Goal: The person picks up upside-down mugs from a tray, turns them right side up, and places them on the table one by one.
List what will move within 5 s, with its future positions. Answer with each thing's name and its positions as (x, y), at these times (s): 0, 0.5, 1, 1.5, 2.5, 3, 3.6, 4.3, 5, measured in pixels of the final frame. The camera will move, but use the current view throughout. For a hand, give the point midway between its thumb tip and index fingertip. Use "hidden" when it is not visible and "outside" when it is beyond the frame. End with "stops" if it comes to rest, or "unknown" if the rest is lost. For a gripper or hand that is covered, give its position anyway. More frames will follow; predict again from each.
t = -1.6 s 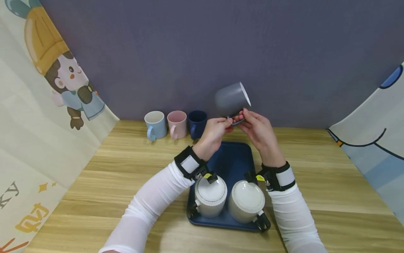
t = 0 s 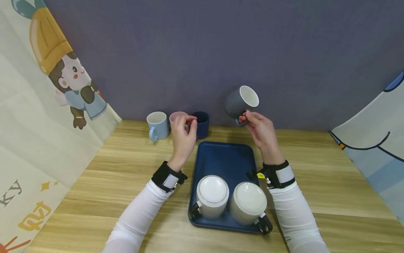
gray mug with white interior: hidden (240, 107) (234, 112) (231, 107) (223, 116) (222, 119) (221, 120) stops

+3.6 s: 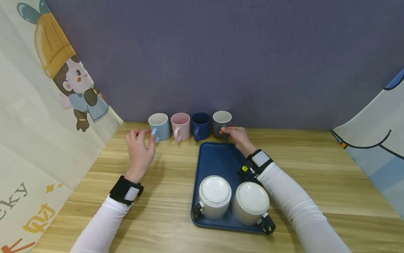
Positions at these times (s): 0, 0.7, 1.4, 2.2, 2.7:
left hand: (152, 134) (145, 131) (144, 130) (151, 128) (157, 126)
right hand: (223, 129) (221, 131) (222, 132) (232, 129) (238, 130)

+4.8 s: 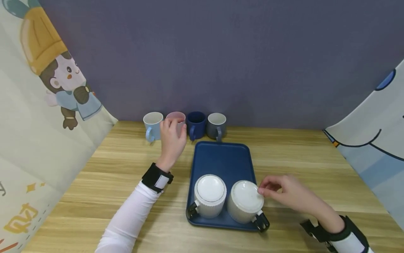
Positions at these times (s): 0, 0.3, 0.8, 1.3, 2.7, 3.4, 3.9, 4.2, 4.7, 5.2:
white ribbed mug with black handle: (246, 202) (246, 202) (246, 202) (245, 203) (242, 196) (245, 167) (245, 153) (244, 147) (240, 135) (236, 126)

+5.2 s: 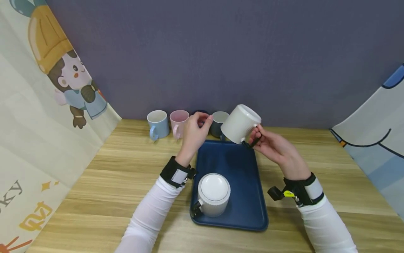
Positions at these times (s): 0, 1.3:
white ribbed mug with black handle: (241, 124) (230, 110)
left hand: (212, 117) (226, 127)
right hand: (261, 128) (250, 113)

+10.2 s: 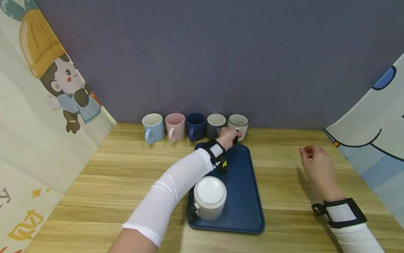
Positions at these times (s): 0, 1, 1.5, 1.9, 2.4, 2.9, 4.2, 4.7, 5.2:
left hand: (244, 133) (239, 132) (224, 123) (213, 128) (207, 136) (201, 144) (194, 180) (195, 199) (194, 212)
right hand: (308, 151) (310, 152) (303, 151) (295, 149) (288, 148) (279, 148) (261, 148) (257, 149) (252, 148)

